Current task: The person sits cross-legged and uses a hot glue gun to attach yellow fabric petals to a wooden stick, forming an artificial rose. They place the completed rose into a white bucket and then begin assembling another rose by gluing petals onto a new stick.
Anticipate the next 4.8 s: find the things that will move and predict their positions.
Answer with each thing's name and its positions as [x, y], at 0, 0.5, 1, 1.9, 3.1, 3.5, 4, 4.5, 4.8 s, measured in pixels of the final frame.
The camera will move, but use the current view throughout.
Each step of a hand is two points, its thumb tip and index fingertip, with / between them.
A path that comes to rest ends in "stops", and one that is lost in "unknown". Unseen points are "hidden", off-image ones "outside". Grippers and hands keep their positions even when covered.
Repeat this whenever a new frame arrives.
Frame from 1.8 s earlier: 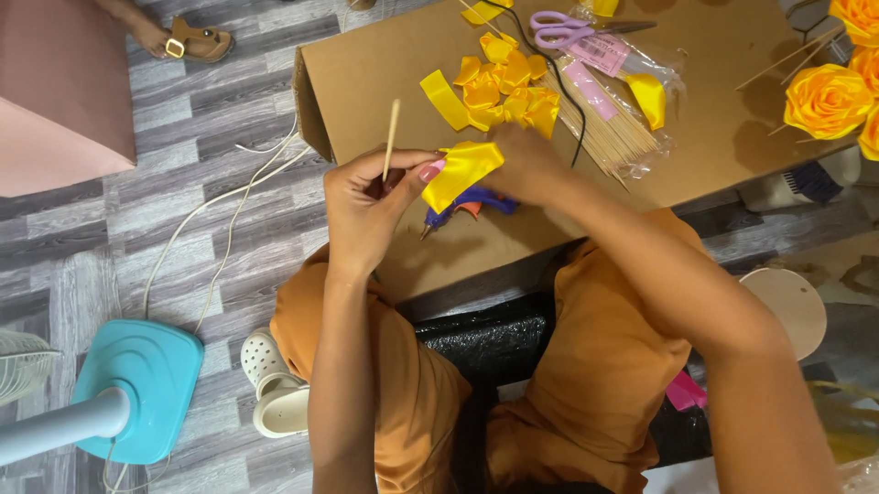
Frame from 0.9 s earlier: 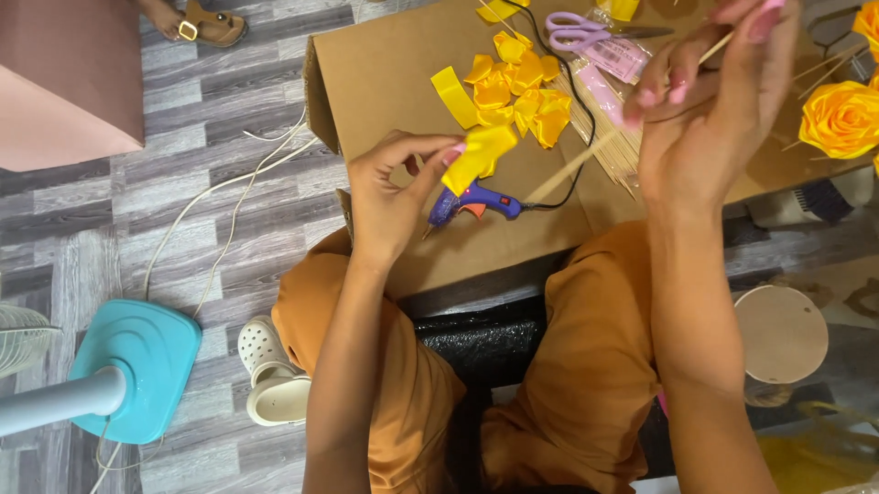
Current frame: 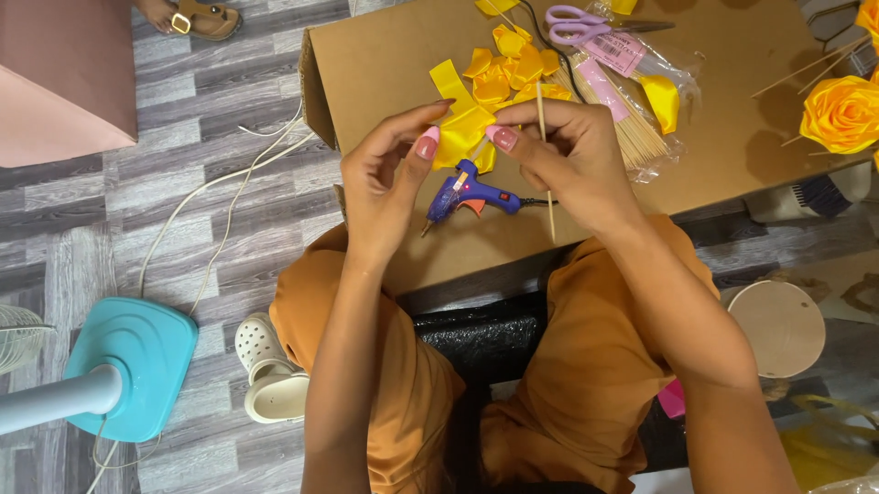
yellow satin ribbon petal: [460, 133] [457, 161] [457, 176] [452, 183] [439, 184] [441, 184] [446, 180] [455, 184] [458, 186]
thin wooden stick: [545, 162] [527, 151] [531, 148] [532, 145] [539, 173] [543, 172] [547, 169] [557, 162] [562, 160]
left hand: [435, 136]/[445, 112] [451, 148]/[464, 143] [452, 145]/[463, 143] [454, 144]/[460, 134] [440, 142]/[448, 147] [445, 145]/[453, 151] [446, 143]/[460, 156] [454, 159]/[466, 155] [456, 166]/[466, 158]
right hand: [500, 138]/[490, 124] [485, 162]/[472, 150] [486, 160]/[476, 147] [492, 155]/[475, 137] [480, 166]/[452, 131] [489, 162]/[456, 138] [498, 159]/[463, 148] [515, 156]/[468, 157] [496, 163]/[472, 154]

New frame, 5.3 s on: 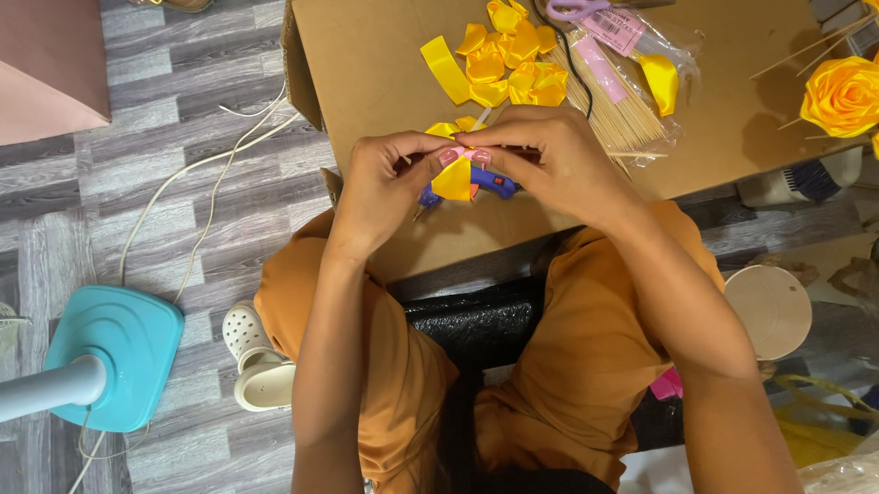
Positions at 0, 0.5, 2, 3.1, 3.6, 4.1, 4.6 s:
thin wooden stick: [558, 152] [561, 146] [564, 122] [560, 134] [558, 130] stops
left hand: [453, 153]/[465, 147] [450, 160]/[460, 152] [448, 172]/[458, 159] [443, 177]/[461, 163] [437, 172]/[457, 169] [438, 173]/[455, 173] [438, 177]/[451, 177]
right hand: [481, 153]/[459, 137] [473, 153]/[457, 149] [467, 155]/[463, 161] [483, 160]/[482, 169] [479, 159]/[472, 164] stops

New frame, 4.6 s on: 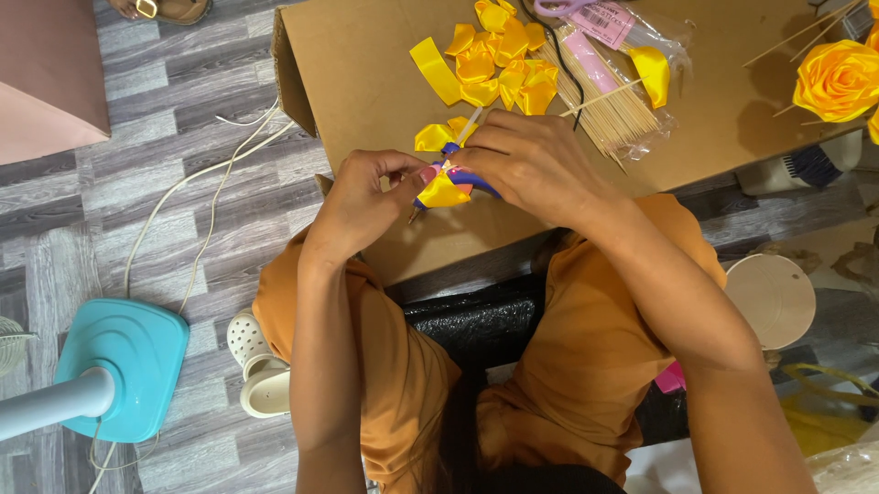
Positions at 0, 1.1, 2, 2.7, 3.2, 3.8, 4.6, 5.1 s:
yellow satin ribbon petal: [442, 191] [441, 190] [444, 192] [440, 196] [441, 186] [440, 177] [438, 155] [440, 153]
left hand: [426, 179]/[440, 178] [433, 176]/[445, 175] [433, 182]/[447, 186] [432, 185]/[445, 186] [427, 175]/[441, 176] [441, 181]/[442, 166] [423, 166]/[435, 136] [422, 132]/[427, 140]
right hand: [461, 157]/[457, 166] [465, 160]/[461, 166] [461, 156]/[468, 172] [459, 171]/[459, 172] [462, 162]/[459, 167] [457, 155]/[460, 163] [472, 132]/[464, 135] [472, 134]/[463, 138]

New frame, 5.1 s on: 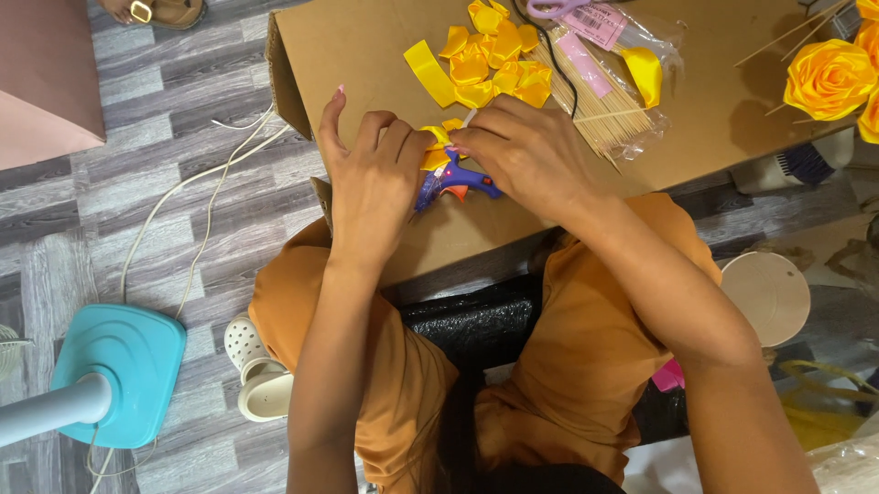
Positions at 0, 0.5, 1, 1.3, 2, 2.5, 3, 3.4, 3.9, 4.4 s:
yellow satin ribbon petal: [434, 154] [424, 161] [426, 170] [434, 173] [433, 198] [414, 163] [423, 165] [420, 165] [413, 176] [410, 183]
thin wooden stick: [538, 129] [539, 137] [533, 149] [527, 153] [522, 176] [505, 171] [505, 178] [501, 177] [495, 184] [492, 186]
left hand: [416, 134]/[421, 141] [430, 147]/[421, 146] [429, 155]/[432, 147] [441, 163]/[439, 154] [447, 191]/[446, 174] [440, 174]/[433, 158] [445, 170]/[435, 161] [444, 177]/[442, 158] [439, 190]/[445, 163] [437, 195]/[439, 167]
right hand: [466, 135]/[457, 139] [458, 137]/[449, 144] [460, 161]/[450, 148] [482, 157]/[468, 153] [476, 180]/[470, 168] [466, 176]/[447, 164] [474, 170]/[457, 165] [472, 170]/[455, 157] [462, 176]/[447, 167] [453, 175]/[445, 168]

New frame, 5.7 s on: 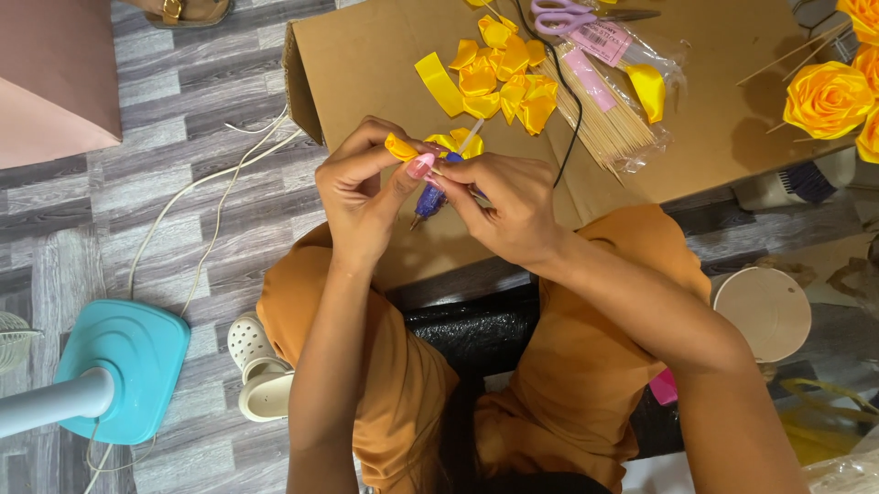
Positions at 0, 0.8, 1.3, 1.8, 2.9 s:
yellow satin ribbon petal: [401, 148] [401, 130] [399, 137] [370, 129] [407, 135]
thin wooden stick: [478, 192] [475, 189] [472, 195] [443, 190] [452, 209]
left hand: [427, 160]/[431, 153] [430, 139]/[439, 126] [420, 145]/[430, 141] [398, 136]/[411, 134] [426, 146]/[433, 148]
right hand: [437, 174]/[442, 168] [441, 167]/[443, 164] [438, 175]/[440, 170] [437, 199]/[435, 201] [446, 215]/[475, 240]

